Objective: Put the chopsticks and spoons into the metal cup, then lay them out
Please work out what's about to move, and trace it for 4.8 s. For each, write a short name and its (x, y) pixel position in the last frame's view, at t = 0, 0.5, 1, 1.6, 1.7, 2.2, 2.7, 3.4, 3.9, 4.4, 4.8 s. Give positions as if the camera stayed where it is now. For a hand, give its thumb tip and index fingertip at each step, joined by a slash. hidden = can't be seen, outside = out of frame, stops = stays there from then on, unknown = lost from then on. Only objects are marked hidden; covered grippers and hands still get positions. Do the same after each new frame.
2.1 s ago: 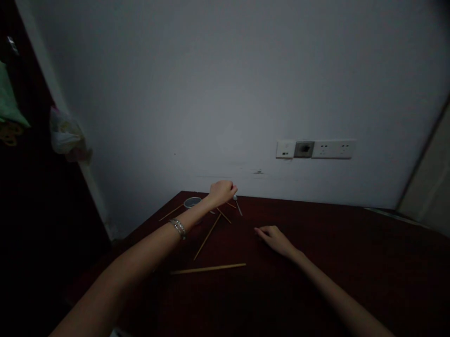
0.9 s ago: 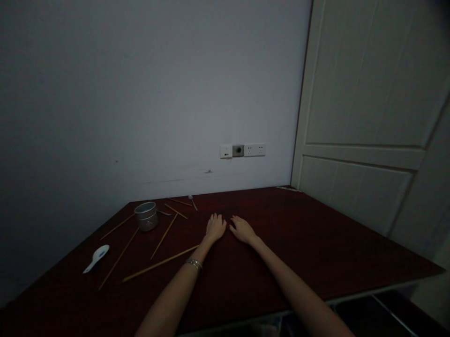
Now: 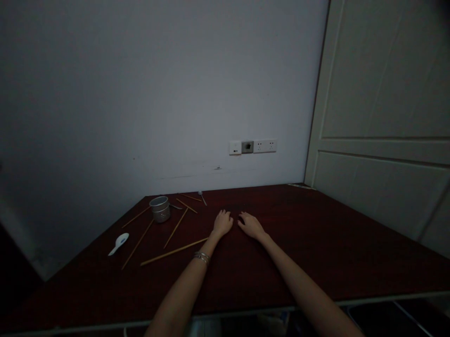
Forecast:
left hand: (231, 218)/(230, 213) (231, 220)/(230, 214) (230, 220)/(230, 214) (231, 220)/(230, 214) (231, 220)/(230, 215) (227, 212)/(229, 214) (189, 197)/(191, 201) (150, 219)/(147, 224) (142, 223)/(142, 227) (152, 225)/(147, 229) (151, 225)/(148, 227)
right hand: (238, 221)/(238, 216) (239, 222)/(239, 216) (239, 223)/(239, 216) (240, 223)/(239, 217) (240, 223)/(239, 217) (241, 218)/(238, 211) (223, 212)/(218, 214) (203, 215)/(198, 216) (190, 232)/(187, 234) (179, 252)/(176, 248) (178, 255)/(175, 252)

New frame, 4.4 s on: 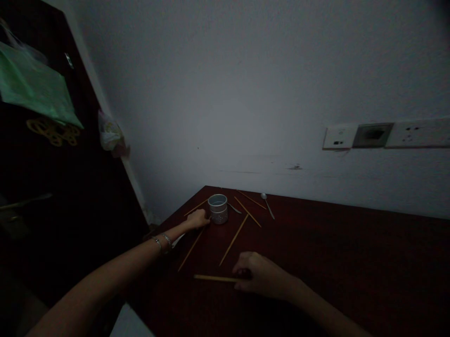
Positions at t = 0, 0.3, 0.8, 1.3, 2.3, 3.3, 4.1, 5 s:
light wooden chopstick: (232, 280) (232, 280) (231, 279) (230, 279) (230, 279) (318, 206) (341, 222) (328, 235)
light wooden chopstick: (197, 207) (197, 207) (197, 207) hidden hidden (282, 184) (336, 221) (327, 234)
right hand: (240, 290)/(235, 277) (237, 292)/(233, 281) (235, 286)/(231, 282) (236, 283)/(231, 284) (236, 282)/(229, 284) (312, 197)/(306, 195) (333, 210)/(328, 210) (320, 220)/(320, 220)

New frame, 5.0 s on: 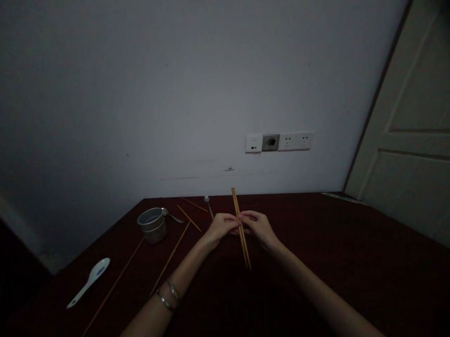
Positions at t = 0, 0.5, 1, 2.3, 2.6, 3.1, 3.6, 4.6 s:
light wooden chopstick: (242, 228) (244, 246) (243, 261) (241, 277) (241, 276) (241, 278) (235, 273) (235, 273)
light wooden chopstick: (240, 228) (241, 246) (241, 261) (238, 277) (238, 276) (238, 278) (231, 274) (231, 274)
left hand: (244, 222)/(241, 224) (245, 239)/(242, 241) (235, 224)/(232, 233) (235, 236)/(231, 235) (238, 236)/(232, 237) (236, 231)/(230, 234) (227, 219)/(224, 227) (141, 237)/(136, 240)
right hand: (239, 217)/(240, 216) (237, 221)/(239, 225) (235, 233)/(238, 238) (256, 227)/(257, 233) (260, 229)/(258, 231) (261, 231)/(259, 234) (261, 231)/(258, 235) (182, 241)/(177, 242)

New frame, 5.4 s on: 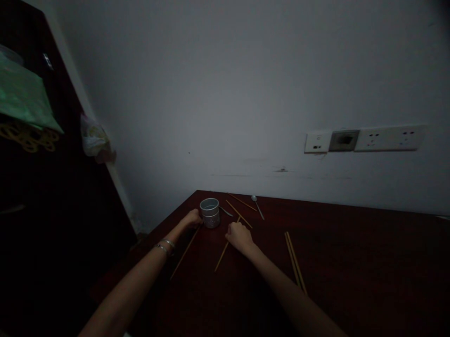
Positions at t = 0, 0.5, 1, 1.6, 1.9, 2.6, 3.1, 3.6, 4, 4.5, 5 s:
brown wooden chopstick: (184, 244) (183, 241) (216, 204) (280, 225) (280, 226) (277, 234) (285, 242) (317, 269) (319, 280) (318, 281) (320, 283)
wooden chopstick: (227, 244) (231, 247) (263, 227) (280, 226) (281, 227) (278, 235) (286, 243) (320, 270) (320, 280) (321, 282) (323, 284)
right hand: (230, 235)/(229, 234) (232, 236)/(231, 232) (258, 214)/(259, 208) (277, 215)/(275, 210) (277, 216)/(275, 212) (273, 221)/(273, 217) (276, 220)/(278, 224) (304, 247)/(308, 249) (306, 258)/(308, 256) stops

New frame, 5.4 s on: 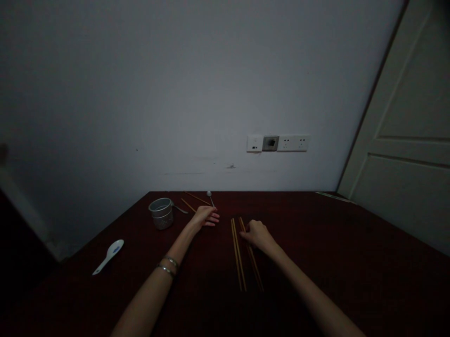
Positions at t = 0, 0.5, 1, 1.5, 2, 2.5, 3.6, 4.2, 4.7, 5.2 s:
wooden chopstick: (190, 206) (190, 206) (190, 206) (196, 205) (194, 206) (198, 197) (233, 204) (246, 214) (257, 224) (259, 236)
wooden chopstick: (199, 198) (199, 198) (199, 198) (196, 192) (197, 194) (205, 182) (235, 204) (247, 215) (260, 225) (262, 236)
left hand: (217, 208)/(217, 211) (198, 186)/(198, 189) (195, 201)/(194, 200) (193, 204)/(193, 204) (191, 205)/(192, 206) (198, 192)/(197, 197) (231, 196)/(230, 199) (245, 204)/(245, 207) (260, 213)/(258, 217) (245, 209)/(243, 216)
right hand: (243, 233)/(248, 232) (231, 201)/(231, 200) (207, 197)/(206, 197) (199, 200)/(200, 199) (201, 199)/(201, 198) (211, 189)/(210, 191) (234, 210)/(235, 210) (250, 210)/(250, 212) (253, 205)/(254, 208) unknown

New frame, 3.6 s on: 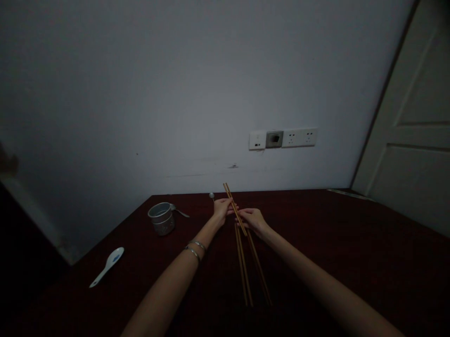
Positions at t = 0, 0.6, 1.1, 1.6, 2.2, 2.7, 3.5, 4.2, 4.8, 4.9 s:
wooden chopstick: (234, 209) (249, 221) (262, 232) (265, 244) (269, 255) (269, 257) (268, 260) (264, 263) stops
wooden chopstick: (236, 209) (250, 221) (265, 232) (269, 244) (272, 255) (273, 257) (272, 260) (267, 262) stops
left hand: (233, 198)/(233, 201) (249, 207)/(249, 209) (266, 217)/(264, 221) (249, 213)/(247, 219) (238, 227)/(235, 233) (239, 231)/(234, 236) (240, 231)/(234, 238) (231, 219)/(230, 228) (228, 211)/(228, 221) (226, 212)/(226, 223)
right hand: (237, 213)/(238, 213) (254, 213)/(254, 216) (257, 207)/(259, 211) unknown

